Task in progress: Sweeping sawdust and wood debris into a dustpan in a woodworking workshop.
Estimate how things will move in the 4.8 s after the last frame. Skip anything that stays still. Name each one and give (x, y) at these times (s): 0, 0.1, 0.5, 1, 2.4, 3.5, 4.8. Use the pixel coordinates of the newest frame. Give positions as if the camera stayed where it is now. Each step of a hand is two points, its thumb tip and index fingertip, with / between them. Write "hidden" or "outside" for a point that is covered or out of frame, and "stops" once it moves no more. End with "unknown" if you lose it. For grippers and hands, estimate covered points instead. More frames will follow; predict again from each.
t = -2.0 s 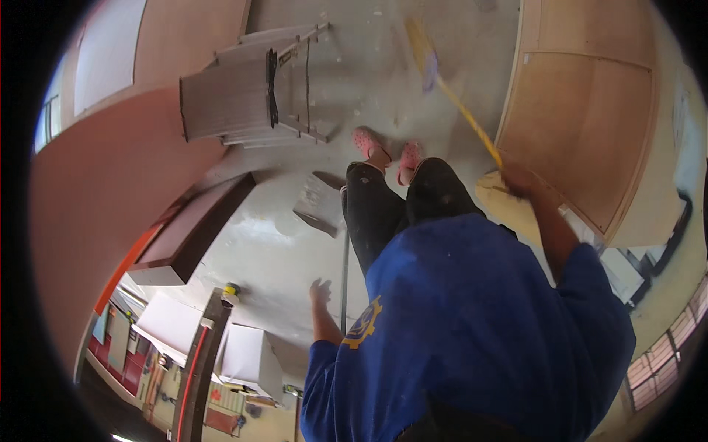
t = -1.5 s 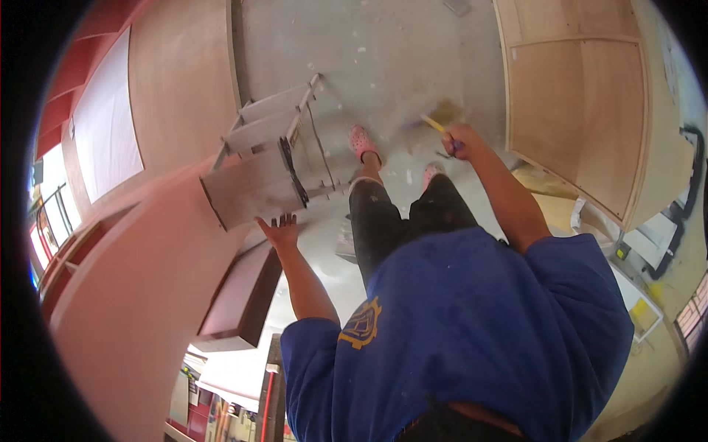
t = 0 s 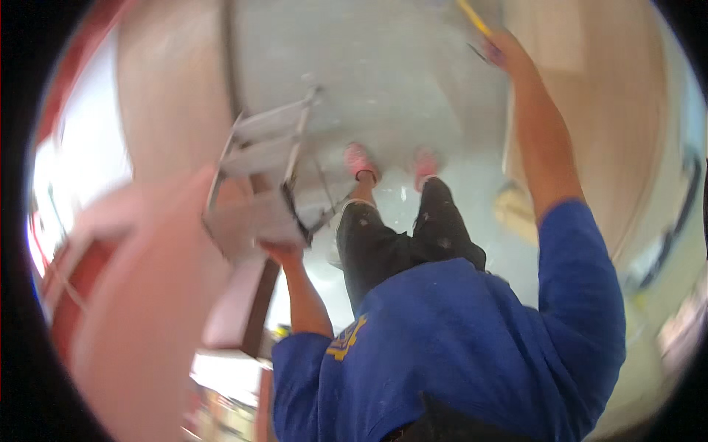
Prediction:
yellow-handled broom: (469, 11) (484, 9) (451, 60) (450, 99) (416, 187) outside hidden
long-handled metal dustpan: (337, 252) (337, 252) (337, 252) (337, 252) (337, 252) (321, 210) (272, 103)
metal step ladder: (261, 190) (276, 167) (327, 215) (449, 288) (551, 276) (448, 325) hidden
left hand: (280, 217)/(285, 205) (277, 210)/(286, 196) (337, 235)/(349, 225) (459, 287)/(466, 271) (555, 290)/(560, 279) (310, 328)/(323, 331) (157, 226)/(162, 229)
right hand: (507, 40)/(507, 44) (515, 55)/(516, 63) (526, 80)/(527, 82) (489, 66)/(466, 57) (445, 180)/(449, 155) outside unknown

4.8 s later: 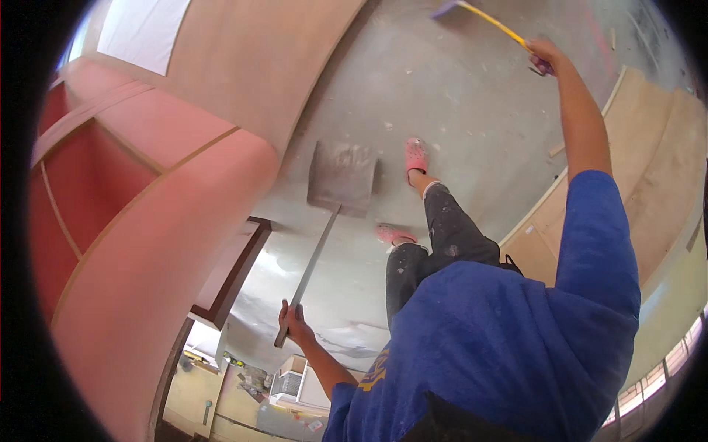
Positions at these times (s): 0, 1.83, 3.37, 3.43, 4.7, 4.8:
yellow-handled broom: (478, 13) (488, 135) (501, 245) (478, 256) (597, 98) (604, 58)
long-handled metal dustpan: (341, 180) (539, 46) (527, 57) (538, 60) (534, 5) (534, 1)
left hand: (291, 308)/(286, 304) outside outside outside outside outside
right hand: (529, 44)/(532, 52) (466, 103)/(464, 108) (464, 253)/(468, 250) (457, 256)/(455, 254) (592, 108)/(591, 114) (597, 69)/(598, 72)

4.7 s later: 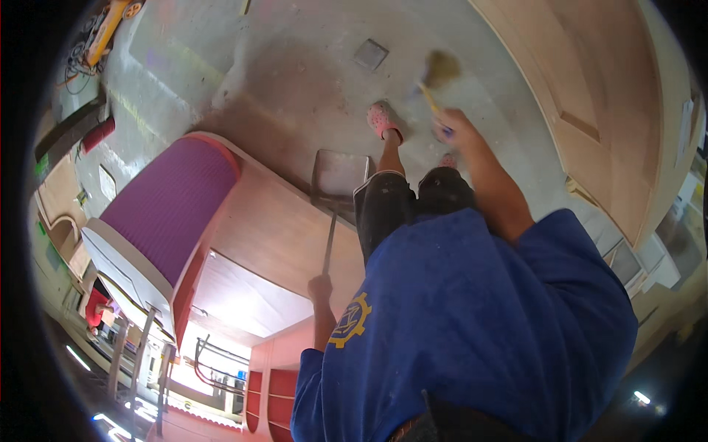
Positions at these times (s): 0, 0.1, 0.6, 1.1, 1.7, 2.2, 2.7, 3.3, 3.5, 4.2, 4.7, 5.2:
yellow-handled broom: (428, 94) (373, 60) (411, 56) (413, 125) (357, 177) (296, 153) (332, 168) (362, 125) (424, 148) (306, 177) (320, 28) (242, 137)
long-handled metal dustpan: (340, 182) (337, 182) (345, 194) (379, 209) (408, 212) (399, 220) (393, 225) (394, 223) (393, 217) (401, 204) (382, 209) (322, 176)
left hand: (325, 275)/(326, 280) (326, 275)/(329, 281) (372, 276)/(369, 278) (417, 301)/(421, 301) (459, 281)/(464, 282) (458, 279)/(462, 278) (450, 275)/(455, 278) (453, 273)/(456, 280) (451, 271)/(455, 277) (468, 264)/(467, 263) (462, 282)/(466, 281) (411, 262)/(414, 258)
right hand: (439, 116)/(445, 122) (391, 80)/(395, 85) (474, 98)/(470, 86) (455, 106)/(461, 106) (404, 141)/(399, 138) (319, 117)/(323, 115) (372, 131)/(377, 130) (433, 103)/(443, 103) (472, 122)/(477, 122) (359, 153)/(356, 150) (371, 14)/(375, 16) (270, 116)/(274, 117)

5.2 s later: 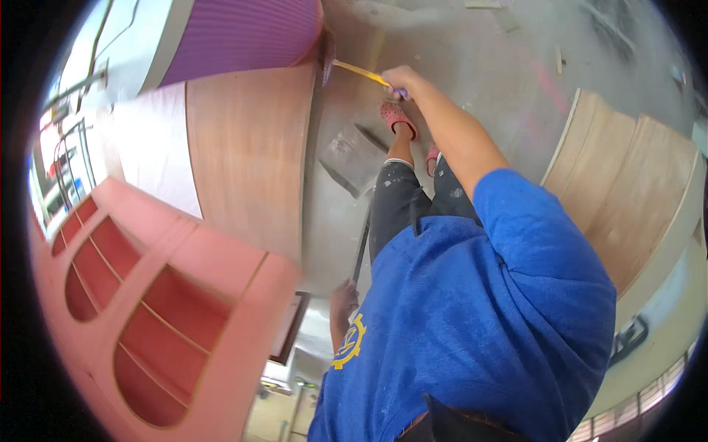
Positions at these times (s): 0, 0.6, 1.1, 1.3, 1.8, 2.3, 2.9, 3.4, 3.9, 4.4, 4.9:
yellow-handled broom: (347, 67) (466, 54) (541, 81) (521, 120) (518, 210) (539, 66) (494, 116) (526, 17) (564, 58) (557, 30) outside
long-handled metal dustpan: (353, 161) (337, 128) (387, 93) (432, 60) (479, 1) outside outside outside outside outside outside
left hand: (356, 285)/(357, 283) (317, 242)/(316, 242) (293, 194)/(292, 204) (279, 92)/(274, 99) outside outside unknown
right hand: (384, 86)/(383, 89) (514, 104)/(511, 105) (547, 121)/(547, 120) (499, 197)/(507, 184) (500, 202)/(496, 203) (510, 86)/(509, 90) (455, 104)/(450, 107) (494, 41)/(495, 45) (546, 68)/(543, 69) (546, 67)/(548, 66) (529, 54)/(530, 49)

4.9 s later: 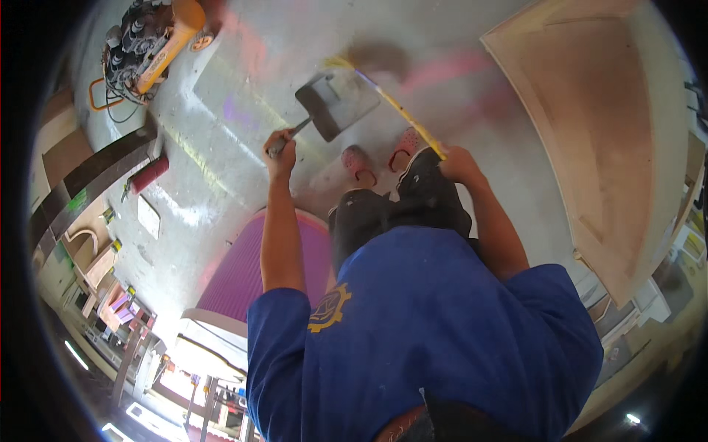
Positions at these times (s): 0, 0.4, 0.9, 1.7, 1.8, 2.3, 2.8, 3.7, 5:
yellow-handled broom: (389, 101) outside (405, 58) (383, 53) (355, 36) (368, 68) (381, 60) (482, 245) (526, 332)
long-handled metal dustpan: (336, 103) (354, 85) (353, 70) (329, 83) (328, 88) (332, 98) (341, 88) (428, 187) (588, 351)
short wood strip: (365, 71) (365, 71) (338, 72) hidden hidden hidden hidden hidden (580, 307)
short wood strip: hidden hidden hidden (328, 63) (331, 70) (345, 101) (348, 90) (417, 113) (577, 308)
left hand: (293, 139)/(292, 136) (299, 162)/(291, 161) (320, 132)/(315, 135) (352, 126)/(350, 126) (351, 129)/(349, 130) (358, 131)/(355, 130) (355, 142)/(354, 136) (426, 189)/(427, 188) (620, 348)/(623, 347)
right hand: (445, 162)/(442, 144) (498, 35)/(502, 36) (477, 86)/(468, 79) (472, 43)/(455, 40) (446, 24)/(433, 23) (434, 53)/(424, 52) (414, 82)/(418, 75) (451, 267)/(456, 258) (510, 354)/(508, 345)

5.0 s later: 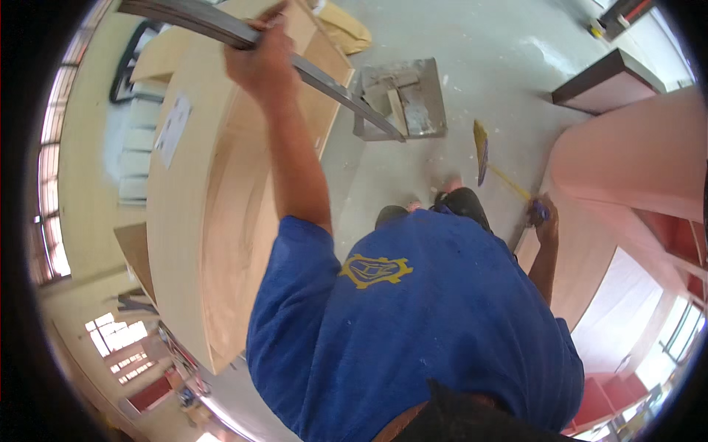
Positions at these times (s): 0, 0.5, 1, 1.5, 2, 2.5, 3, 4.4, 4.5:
yellow-handled broom: (500, 175) (502, 122) (425, 7) outside outside outside outside (468, 84) (461, 96)
long-handled metal dustpan: (400, 102) outside outside outside outside outside outside (452, 61) (449, 70)
short wood strip: (400, 81) outside hidden hidden hidden hidden hidden hidden hidden
short wood strip: (397, 110) (388, 32) (354, 35) (331, 39) (314, 43) hidden hidden (307, 52) (307, 52)
flat gray square scrap: (377, 99) outside (331, 6) (312, 12) hidden hidden hidden hidden hidden
left hand: (277, 26)/(258, 35) outside unknown
right hand: (546, 198)/(531, 204) (503, 95)/(511, 97) outside outside outside outside outside (332, 41)/(343, 42) (326, 48)/(335, 50)

